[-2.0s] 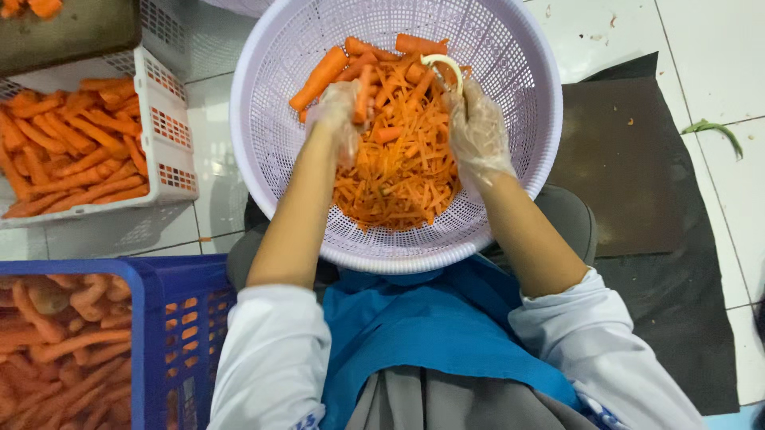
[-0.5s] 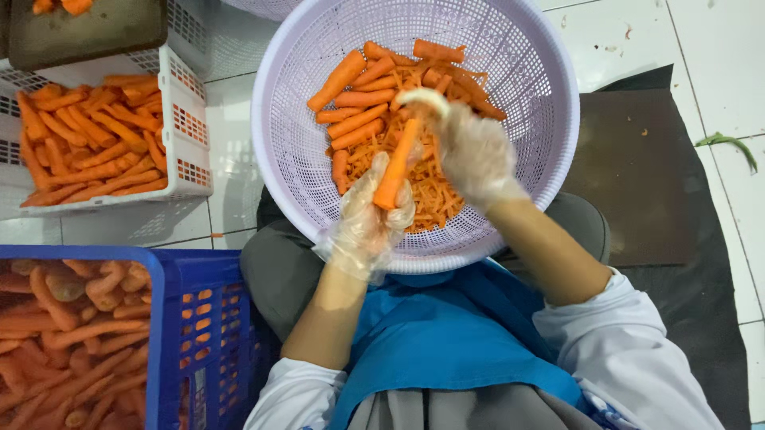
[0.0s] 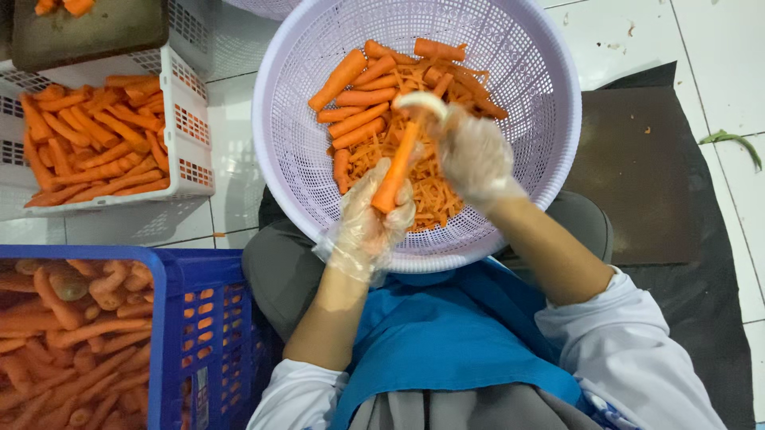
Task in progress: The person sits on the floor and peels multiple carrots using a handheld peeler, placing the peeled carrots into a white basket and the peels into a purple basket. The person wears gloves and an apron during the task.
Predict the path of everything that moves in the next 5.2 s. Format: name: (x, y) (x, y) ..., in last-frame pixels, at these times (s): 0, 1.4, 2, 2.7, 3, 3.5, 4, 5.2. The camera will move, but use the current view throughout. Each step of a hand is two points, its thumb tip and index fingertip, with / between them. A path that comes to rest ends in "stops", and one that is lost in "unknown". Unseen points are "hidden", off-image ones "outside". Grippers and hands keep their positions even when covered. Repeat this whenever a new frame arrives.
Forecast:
white handheld peeler: (432, 104) (466, 72) (447, 88) (471, 98) (453, 116) (406, 157) (418, 123) (402, 166)
small tapered carrot: (397, 166) (394, 153) (394, 162) (399, 139) (392, 145) (398, 165) (400, 172) (394, 179)
left hand: (375, 166)/(414, 160) (371, 164)/(403, 155) (372, 167)/(401, 159) (362, 132)/(391, 126) (376, 133)/(377, 117) (377, 150)/(405, 150) (403, 161)/(410, 151) (377, 155)/(402, 158)
right hand: (437, 121)/(452, 137) (475, 101)/(470, 82) (452, 113)/(448, 128) (431, 138)/(434, 138) (428, 174)/(440, 154) (418, 167)/(427, 155) (424, 139)/(450, 141) (410, 156)/(427, 156)

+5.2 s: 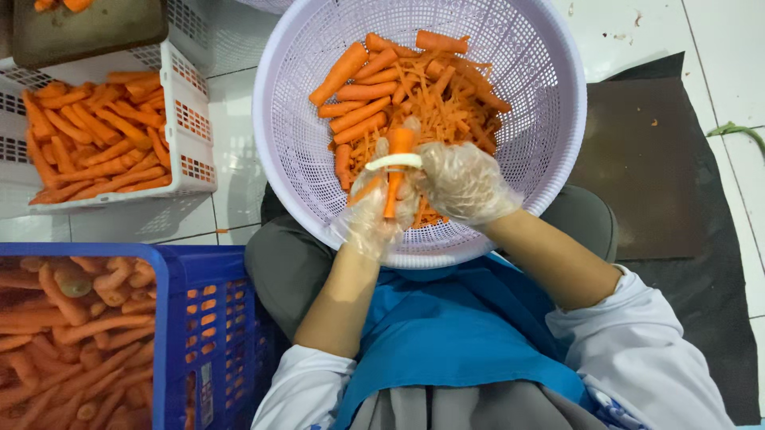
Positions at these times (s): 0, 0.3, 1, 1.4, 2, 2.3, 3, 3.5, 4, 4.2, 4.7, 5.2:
white handheld peeler: (403, 160) (459, 79) (429, 114) (436, 113) (506, 66) (494, 70) (408, 52) (439, 2) (415, 33) outside (427, 18) (411, 41)
small tapered carrot: (396, 173) (392, 169) (396, 160) hidden hidden hidden (394, 69) (407, 67) (400, 74) (409, 69) (402, 73) (397, 69)
left hand: (378, 149)/(403, 152) (374, 143)/(398, 125) (382, 141)/(406, 131) (403, 151)/(421, 131) (390, 205)/(395, 194) (392, 191)/(395, 179) (377, 32)/(399, 54) (392, 30)/(420, 50) (394, 32)/(417, 50) (394, 32)/(419, 52) (397, 36)/(420, 46) (397, 37)/(412, 40)
right hand: (412, 151)/(429, 150) (469, 94)/(469, 106) (439, 130)/(432, 122) (439, 135)/(433, 142) (491, 97)/(486, 105) (477, 97)/(471, 104) (422, 64)/(429, 65) (446, 24)/(458, 40) (424, 45)/(437, 50) (473, 10)/(471, 32) (447, 53)/(450, 48) (418, 45)/(430, 48)

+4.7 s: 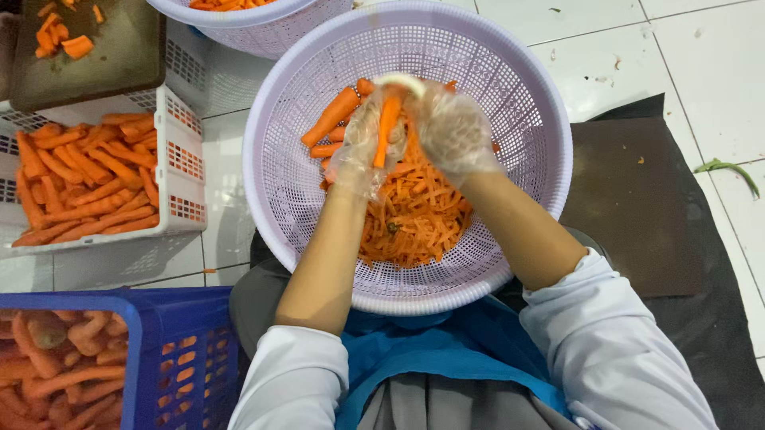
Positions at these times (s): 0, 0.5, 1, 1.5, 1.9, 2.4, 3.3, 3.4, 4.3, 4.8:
white handheld peeler: (408, 81) (393, 102) (394, 101) (429, 69) (437, 74) (458, 63) (400, 96) (388, 121) (407, 95) (407, 157)
small tapered carrot: (386, 128) (382, 124) (380, 124) (407, 116) (409, 119) (10, 145) hidden hidden hidden hidden
large thick carrot: (330, 116) (330, 116) (330, 116) (330, 116) (330, 116) (330, 116) (375, 111) (379, 124) (377, 176) (390, 192)
left hand: (381, 96)/(402, 104) (381, 97)/(395, 99) (390, 106)/(397, 101) (423, 136)/(407, 108) (418, 143)/(412, 123) (226, 127)/(205, 117) (356, 103)/(379, 117) (354, 122)/(378, 122) (347, 178)/(378, 182) (369, 187)/(400, 203)
right hand: (427, 110)/(430, 105) (399, 104)/(410, 107) (402, 109)/(415, 118) (403, 99)/(402, 103) (413, 95)/(417, 101) (433, 89)/(433, 97) (414, 115)/(407, 119) (401, 132)/(402, 131) (413, 113)/(428, 122) (416, 158)/(429, 160)

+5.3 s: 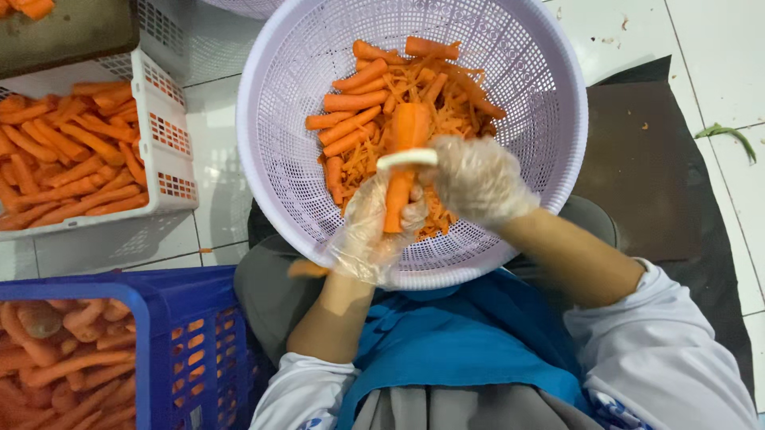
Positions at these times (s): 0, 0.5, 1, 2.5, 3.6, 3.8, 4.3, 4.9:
white handheld peeler: (416, 156) (413, 173) (420, 167) (472, 73) (463, 85) (423, 143) (481, 79) (491, 95)
large thick carrot: (404, 167) (407, 164) (409, 165) (411, 171) (403, 165) (402, 166) (419, 174) (423, 152)
left hand: (382, 163)/(415, 184) (378, 162)/(404, 162) (378, 164)/(403, 160) (379, 162)/(413, 167) (368, 160)/(409, 169) (371, 158)/(407, 163) (399, 167)/(420, 185) (366, 143)/(373, 126)
right hand: (427, 158)/(440, 157) (417, 186)/(426, 166) (432, 163)/(433, 158) (470, 92)/(475, 109) (469, 103)/(474, 120) (434, 151)/(441, 158) (456, 109)/(446, 108) (454, 138)/(459, 125)

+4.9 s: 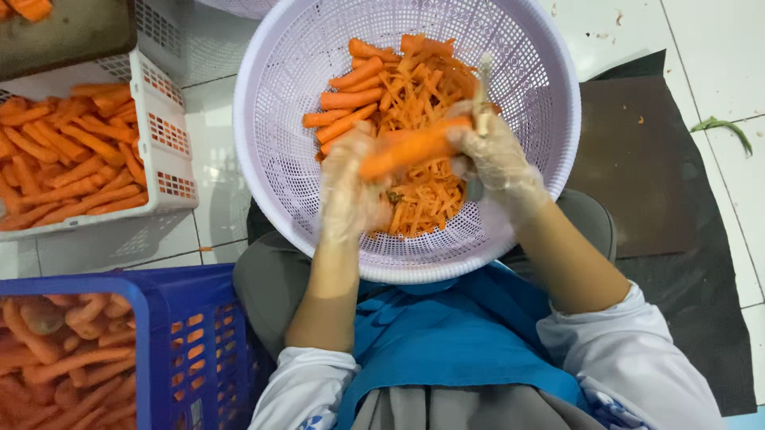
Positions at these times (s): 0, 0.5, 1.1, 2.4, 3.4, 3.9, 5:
white handheld peeler: (483, 88) (417, 149) (409, 159) (437, 80) (400, 165) (430, 86) (424, 112)
large thick carrot: (415, 148) (396, 149) (400, 161) (400, 165) (391, 167) (394, 164) (394, 177)
left hand: (357, 141)/(364, 123) (367, 146)/(403, 149) (371, 164)/(401, 156) (367, 158)/(409, 162) (362, 157)/(385, 152) (373, 155)/(398, 159) (368, 159)/(404, 154)
right hand: (447, 133)/(451, 119) (426, 162)/(440, 160) (413, 155)/(417, 143) (451, 98)/(465, 109) (414, 180)/(423, 167) (442, 105)/(465, 121) (435, 125)/(447, 127)

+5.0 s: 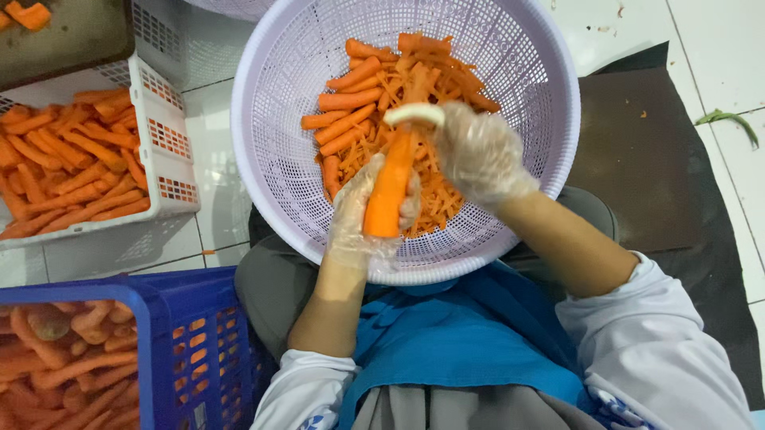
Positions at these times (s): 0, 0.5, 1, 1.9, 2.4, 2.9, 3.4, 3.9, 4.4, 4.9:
white handheld peeler: (423, 112) (473, 55) (482, 65) (519, 63) (499, 54) (409, 141) (403, 145) (399, 156) (400, 165) (398, 174)
large thick carrot: (392, 177) (389, 171) (420, 158) (96, 132) stops
slender carrot: hidden hidden (397, 140) (397, 140) (406, 123) (405, 158) (387, 169) (390, 164) stops
left hand: (368, 159)/(404, 155) (368, 157)/(410, 160) (431, 192)/(411, 145) (299, 78)/(290, 90) (393, 125)/(379, 136) (388, 167)/(406, 161) (371, 170)/(399, 171) (374, 175)/(397, 171) (369, 175)/(392, 174) (378, 172)/(404, 173)
right hand: (434, 126)/(446, 126) (437, 101)/(431, 100) (436, 96)/(434, 111) (474, 81)/(473, 98) (479, 87)/(467, 92) (416, 156)/(427, 153) (412, 151)/(427, 145) (405, 162)/(421, 149) (404, 178)/(421, 166) (410, 173)/(422, 172)

